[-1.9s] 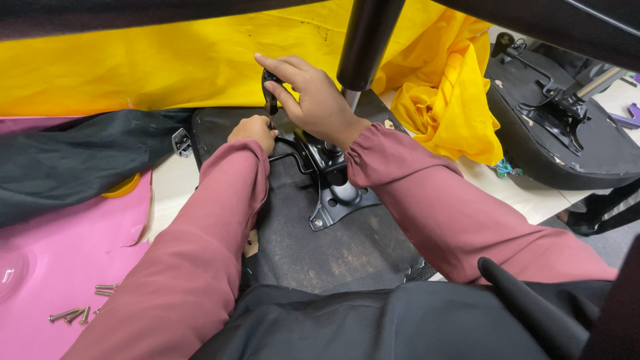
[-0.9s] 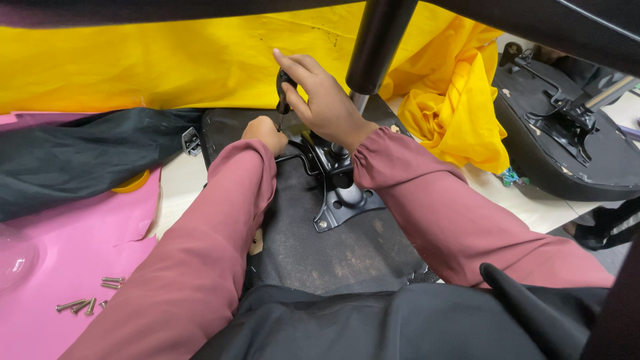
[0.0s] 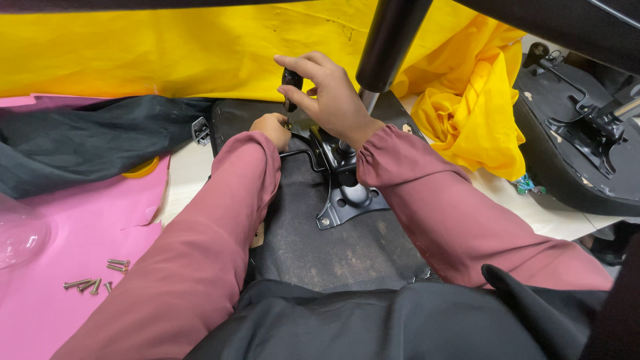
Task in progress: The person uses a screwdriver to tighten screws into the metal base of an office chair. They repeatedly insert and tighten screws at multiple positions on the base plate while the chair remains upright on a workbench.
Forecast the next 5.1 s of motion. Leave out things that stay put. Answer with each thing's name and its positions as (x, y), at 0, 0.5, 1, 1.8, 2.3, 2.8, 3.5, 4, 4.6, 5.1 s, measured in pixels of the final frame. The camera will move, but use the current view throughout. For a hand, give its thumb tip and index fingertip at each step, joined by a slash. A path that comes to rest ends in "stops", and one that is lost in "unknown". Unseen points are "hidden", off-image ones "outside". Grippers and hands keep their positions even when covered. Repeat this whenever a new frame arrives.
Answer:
black-handled screwdriver: (291, 95) (293, 91) (291, 92) (291, 89) (292, 91) (292, 91) (290, 86) (294, 86) (288, 88) (288, 82)
left hand: (283, 135)/(289, 122) (273, 130)/(281, 122) (279, 128)/(283, 124) (276, 133)/(286, 122) (278, 133)/(289, 121) (284, 131)/(288, 122) (300, 107)/(290, 108) (298, 109)/(291, 112) (293, 108)/(282, 111) (295, 78)/(272, 85)
right hand: (283, 91)/(277, 57) (290, 84)/(283, 46) (288, 85)/(287, 50) (293, 64)/(286, 44) (283, 79)/(279, 51) (282, 80)/(284, 52) (288, 68)/(284, 40) (282, 66)/(301, 55) (289, 69)/(279, 48) (286, 67)/(280, 41)

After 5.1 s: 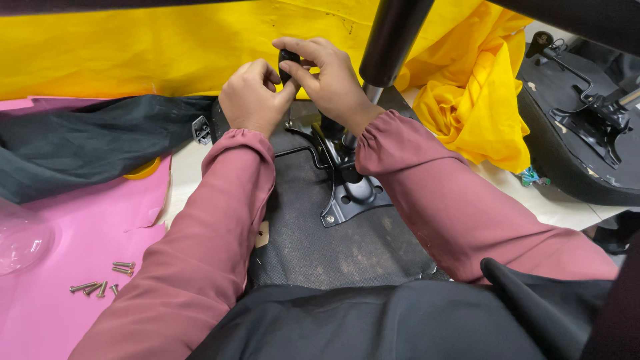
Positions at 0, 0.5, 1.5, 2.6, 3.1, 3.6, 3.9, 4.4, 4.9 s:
black-handled screwdriver: (289, 83) (289, 82) (296, 85) (297, 85) (297, 92) stops
left hand: (296, 78)/(273, 87) (294, 81)/(289, 68) (291, 97)/(296, 83) (272, 138)/(290, 126) (277, 139)/(291, 127) stops
right hand: (286, 68)/(280, 42) (290, 65)/(284, 36) (291, 71)/(298, 41) (290, 67)/(288, 50) (286, 74)/(284, 59) stops

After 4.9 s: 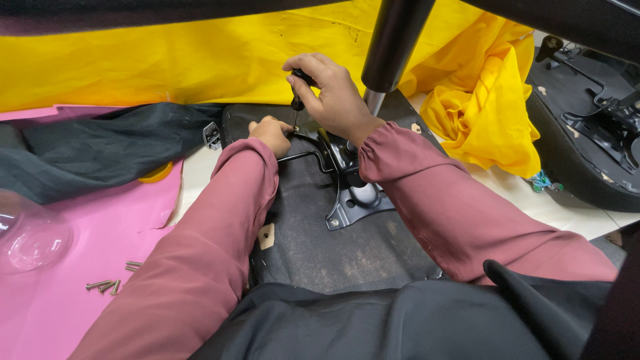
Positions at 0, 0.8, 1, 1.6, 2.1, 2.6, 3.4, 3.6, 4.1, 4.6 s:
black-handled screwdriver: (299, 96) (300, 97) (299, 97) (293, 98) (289, 100) (292, 97) (286, 94) stops
left hand: (281, 144)/(294, 131) (279, 146)/(292, 131) (279, 146)/(295, 131) (306, 117)/(295, 113) (301, 115)/(294, 119) (299, 115)/(293, 116) stops
right hand: (290, 79)/(287, 68) (291, 82)/(288, 70) (291, 82)/(288, 70) (283, 83)/(270, 57) (274, 89)/(267, 77) (284, 85)/(270, 60) (275, 79)/(263, 50) (279, 81)/(267, 58) (275, 81)/(271, 58) (278, 85)/(264, 57)

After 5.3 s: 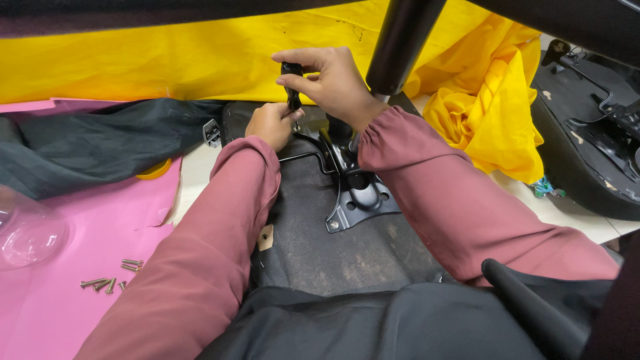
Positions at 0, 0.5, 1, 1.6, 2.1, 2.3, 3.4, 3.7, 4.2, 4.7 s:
black-handled screwdriver: (293, 92) (291, 92) (290, 93) (288, 95) (297, 93) (304, 97) (439, 103) (412, 100) stops
left hand: (300, 113)/(297, 113) (298, 114)/(300, 115) (298, 115)/(296, 114) (298, 116)/(291, 115) (300, 118)/(298, 114) (301, 121)/(301, 115) (323, 149)/(310, 145) (325, 150)/(312, 144) (322, 150)/(314, 138) (321, 150)/(315, 139)
right hand: (283, 80)/(276, 57) (285, 81)/(276, 56) (278, 84)/(271, 52) (282, 96)/(271, 57) (286, 96)/(294, 63) (289, 102)/(305, 74) (476, 79)/(485, 81) (421, 81)/(439, 76) (412, 92)/(430, 85) (415, 90)/(432, 83)

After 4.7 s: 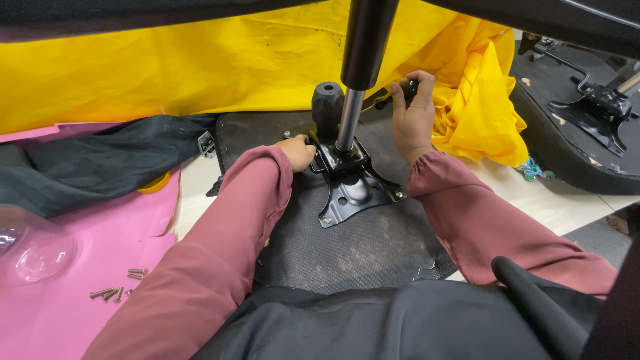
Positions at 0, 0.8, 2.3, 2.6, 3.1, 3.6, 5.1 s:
black-handled screwdriver: (390, 95) (386, 95) hidden hidden (379, 74) (381, 75) (377, 79)
right hand: (394, 86)/(410, 78) (383, 87)/(399, 77) (342, 72)/(349, 52) (346, 60)/(351, 41) (361, 64)/(371, 42) (368, 74)/(376, 42) (363, 76)/(372, 58)

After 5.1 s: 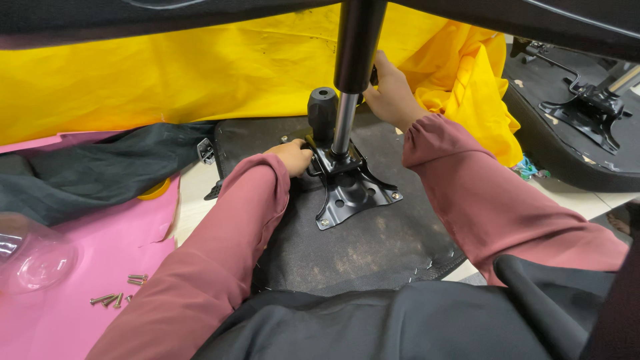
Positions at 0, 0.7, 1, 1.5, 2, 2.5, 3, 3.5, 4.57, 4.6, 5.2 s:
black-handled screwdriver: (371, 82) (368, 86) (378, 93) (378, 98) (376, 118) (335, 131) (299, 116) (303, 125) stops
left hand: (307, 155)/(303, 142) (303, 142)/(301, 124) (294, 150)/(281, 154) (300, 143)/(275, 146) (301, 150)/(270, 153) (295, 155)/(267, 152) (294, 154)/(269, 162) (297, 153)/(276, 167) (290, 156)/(271, 178) stops
right hand: (357, 80)/(365, 62) (360, 87)/(360, 67) (374, 85)/(388, 75) (376, 83)/(384, 65) (363, 103)/(367, 89) (321, 124)/(319, 110) (290, 102)/(300, 75) (294, 113)/(300, 87) (288, 111)/(293, 87) (288, 110)/(293, 87) (291, 106)/(295, 83)

